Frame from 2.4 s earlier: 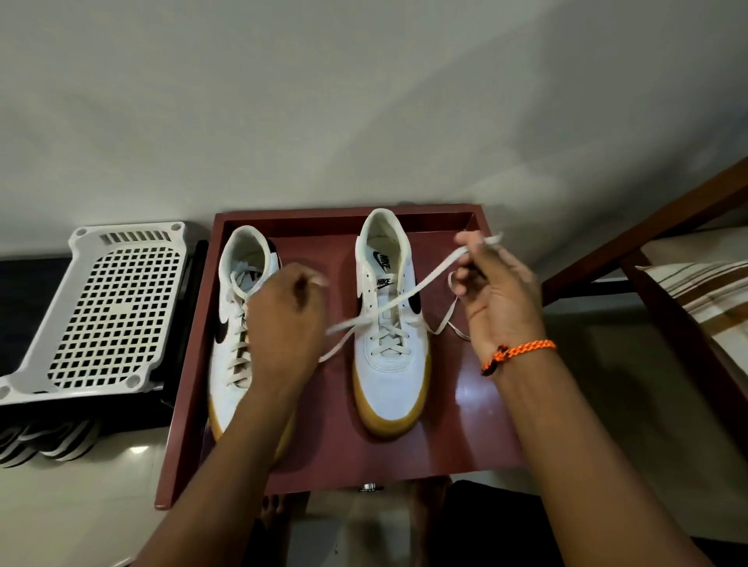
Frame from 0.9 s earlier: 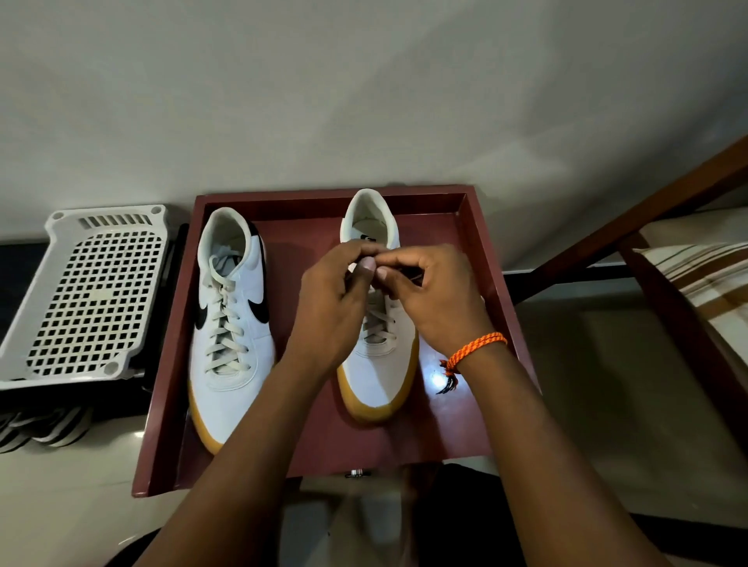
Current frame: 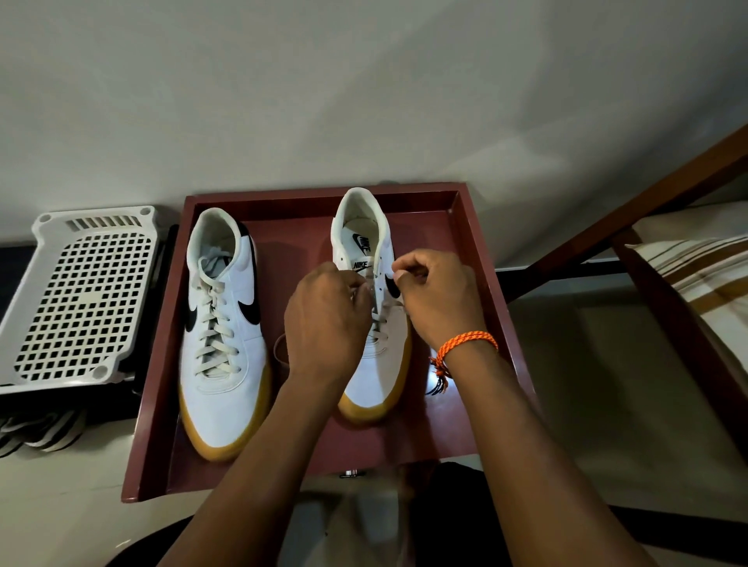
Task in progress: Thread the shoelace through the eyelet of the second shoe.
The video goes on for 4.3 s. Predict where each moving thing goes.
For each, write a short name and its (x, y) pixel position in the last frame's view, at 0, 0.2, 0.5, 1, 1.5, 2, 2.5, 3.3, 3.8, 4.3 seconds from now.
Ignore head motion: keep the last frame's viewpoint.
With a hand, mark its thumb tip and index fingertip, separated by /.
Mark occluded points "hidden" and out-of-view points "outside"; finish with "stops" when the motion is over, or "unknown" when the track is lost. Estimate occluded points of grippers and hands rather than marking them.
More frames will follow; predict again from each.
white shoelace: (378, 318) (376, 316) (370, 323) (372, 327) (374, 324) (372, 324) (374, 320) (370, 318) (375, 297) (365, 309)
white Nike sneaker with gum sole: (374, 309) (374, 309) (366, 318) (369, 321) (367, 319) stops
left hand: (361, 279)/(364, 287) (364, 279)/(372, 283) (361, 291)/(370, 297) (358, 288)/(361, 288) (363, 298)/(373, 300) (359, 295)/(365, 303) (381, 303)/(370, 293) (376, 306)/(371, 297) (375, 305)/(371, 296) (374, 309)/(356, 293)
right hand: (404, 268)/(391, 264) (378, 293)/(382, 281) (373, 321)/(377, 284) (372, 317)/(375, 286) (372, 313)/(373, 287) (368, 319)/(372, 289) (386, 295)/(381, 302) (379, 294)/(384, 314) (438, 211)/(438, 226) (376, 291)/(380, 307)

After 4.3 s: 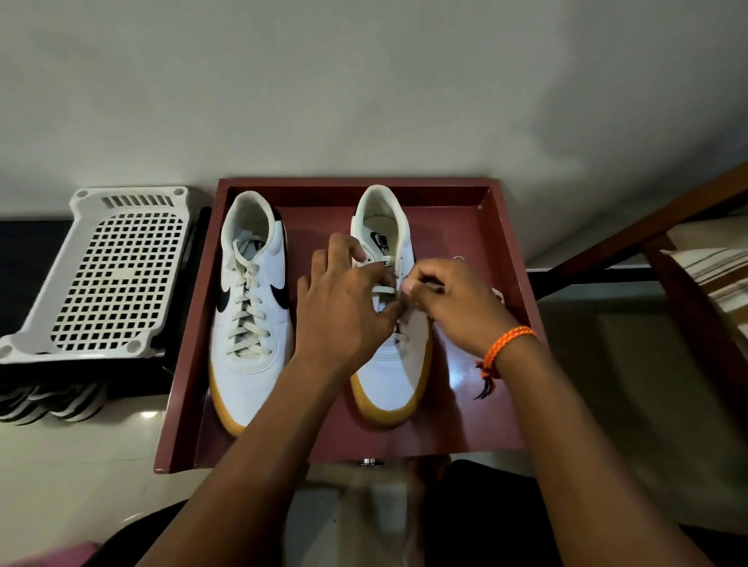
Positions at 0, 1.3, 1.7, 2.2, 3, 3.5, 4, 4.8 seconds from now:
white shoelace: (395, 299) (385, 299) (378, 295) (386, 290) (385, 312) stops
left hand: (404, 300)/(387, 284) (337, 246)/(346, 243) (355, 256)/(366, 257) (346, 245)/(359, 248) (375, 279)/(386, 296) (347, 277)/(356, 282) (349, 279)/(356, 285) (353, 281)/(360, 288)
right hand: (408, 283)/(411, 299) (402, 299)/(396, 302) (378, 265)/(367, 261) (433, 259)/(408, 250) (374, 259)/(373, 258) (400, 273)/(399, 279) (393, 277)/(390, 278) (389, 295)/(377, 292)

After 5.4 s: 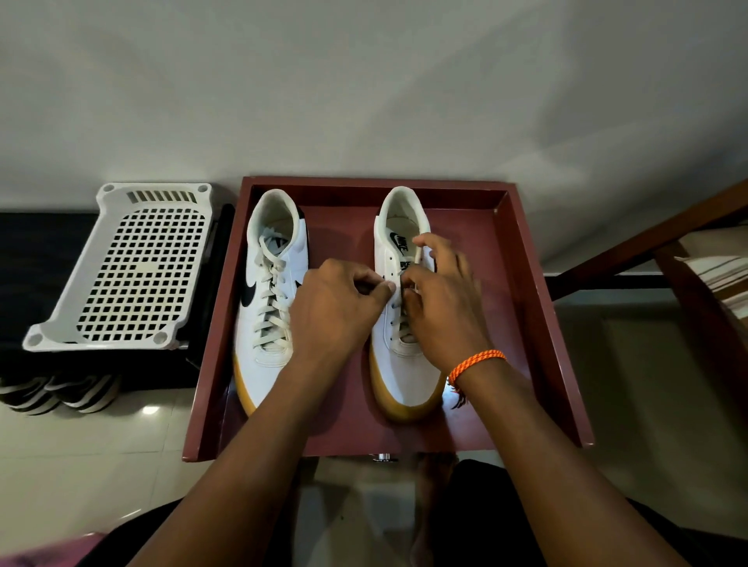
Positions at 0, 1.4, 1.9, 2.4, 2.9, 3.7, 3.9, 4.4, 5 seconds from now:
white shoelace: (402, 309) (401, 291) (406, 293) (402, 294) (382, 262) (407, 267) (411, 285) (414, 287) (422, 296)
left hand: (390, 279)/(388, 283) (365, 243)/(374, 260) (387, 275)/(378, 298) (368, 239)/(373, 266) (376, 247)/(397, 260) (322, 243)/(340, 245) (366, 239)/(384, 232) (415, 253)/(414, 250) (409, 257)/(395, 265)
right hand: (410, 293)/(405, 297) (413, 295)/(412, 292) (411, 296)/(407, 293) (411, 306)/(407, 292) (400, 264)/(398, 274) (492, 223)/(483, 226) (419, 251)/(410, 257) (431, 254)/(431, 251) (439, 261)/(436, 253)

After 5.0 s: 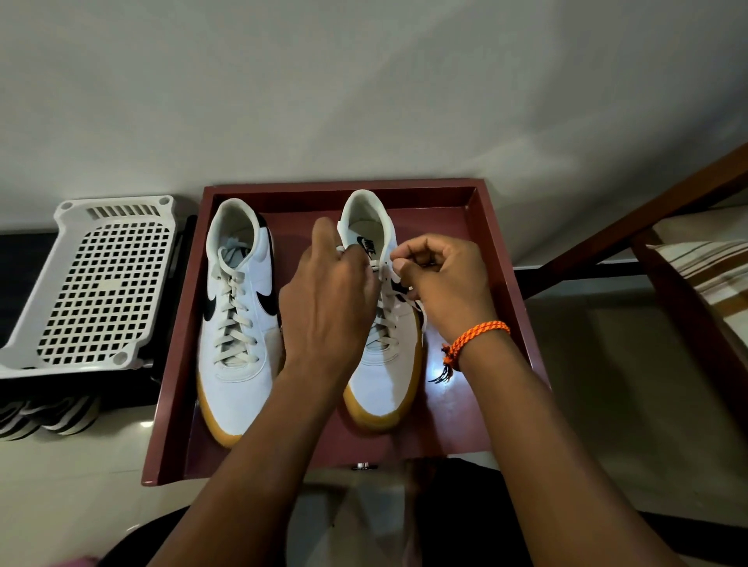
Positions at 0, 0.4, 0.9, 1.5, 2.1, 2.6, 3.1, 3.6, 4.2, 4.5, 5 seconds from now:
white shoelace: (383, 302) (382, 304) (376, 311) (379, 308) (380, 305) (378, 297) (382, 293) (389, 286) (380, 294) (387, 289) (395, 281)
white Nike sneaker with gum sole: (381, 316) (383, 316) (372, 327) (373, 330) (377, 329) (369, 329) stops
left hand: (368, 262)/(355, 271) (370, 271)/(363, 275) (367, 275)/(367, 282) (367, 275)/(366, 282) (367, 274)/(356, 281) (386, 289)/(377, 280) (390, 289)/(382, 283) (389, 291)/(382, 288) (388, 295)/(381, 285) (390, 295)/(382, 286) (394, 296)/(380, 279)
right hand: (400, 264)/(395, 257) (401, 280)/(390, 270) (395, 283)/(389, 295) (398, 276)/(391, 297) (393, 276)/(387, 294) (394, 290)/(390, 294) (399, 274)/(391, 281) (457, 207)/(453, 202) (393, 272)/(397, 299) (399, 242)/(409, 273) (477, 187)/(485, 233)

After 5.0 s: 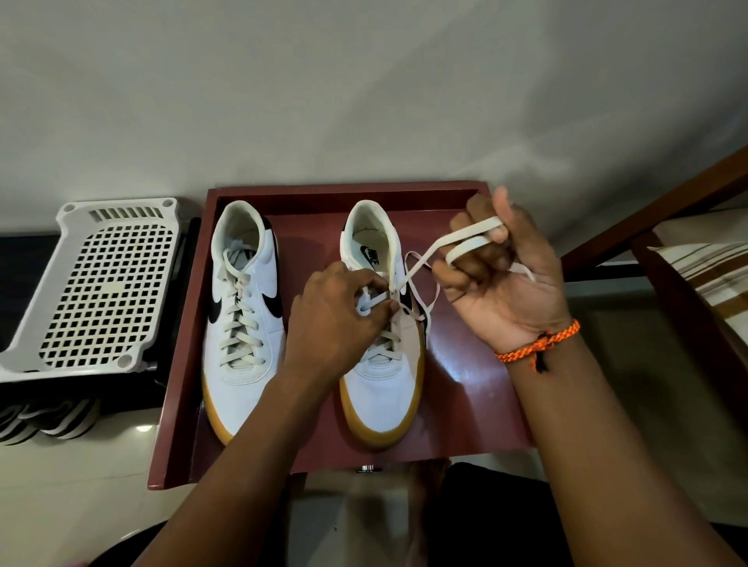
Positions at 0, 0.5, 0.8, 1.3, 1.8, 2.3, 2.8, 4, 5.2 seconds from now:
white shoelace: (403, 283) (414, 297) (409, 293) (380, 301) (380, 300) (382, 293) (376, 323) (377, 308) (371, 310)
white Nike sneaker with gum sole: (383, 329) (397, 332) (383, 328) (383, 328) (383, 328) (383, 328) (383, 328) (362, 329) (358, 328)
left hand: (401, 297)/(386, 281) (401, 305)/(396, 299) (396, 292)/(390, 295) (375, 266)/(380, 270) (331, 240)/(350, 248) (335, 247)/(352, 251) (377, 290)/(393, 306) (343, 278)/(349, 293) (350, 284)/(348, 285)
right hand: (486, 188)/(495, 235) (453, 255)/(443, 259) (430, 264)/(419, 272) (402, 271)/(384, 275) (419, 291)/(401, 297) (444, 311)/(435, 342) (378, 258)/(380, 286) (396, 283)/(385, 275) (378, 296)/(366, 300)

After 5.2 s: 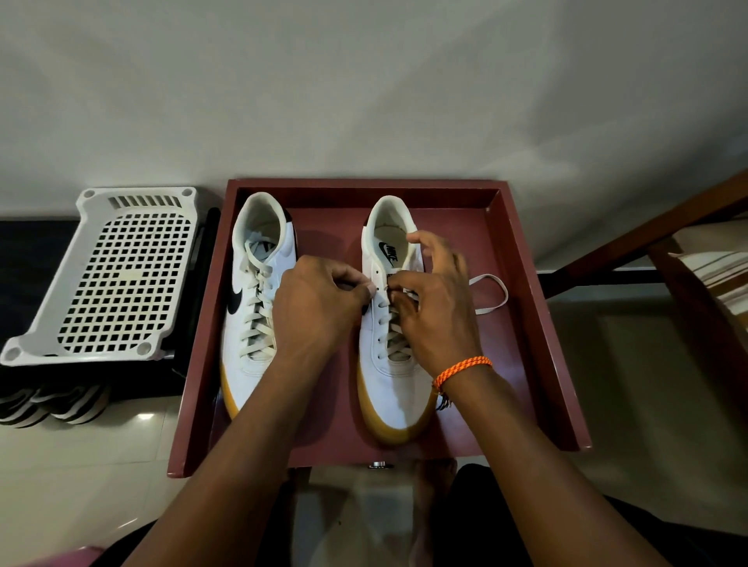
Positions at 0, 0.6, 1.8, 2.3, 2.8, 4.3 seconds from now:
white shoelace: (392, 306) (393, 308) (388, 296) (393, 293) (392, 287) (384, 270)
left hand: (372, 279)/(370, 281) (370, 284)/(372, 284) (305, 217)/(313, 225) (380, 276)/(370, 305) (333, 217)/(345, 242) (371, 240)/(387, 261)
right hand: (398, 293)/(387, 295) (391, 294)/(383, 289) (397, 299)/(393, 290) (391, 279)/(400, 283) (397, 293)/(400, 284) (382, 278)/(393, 293)

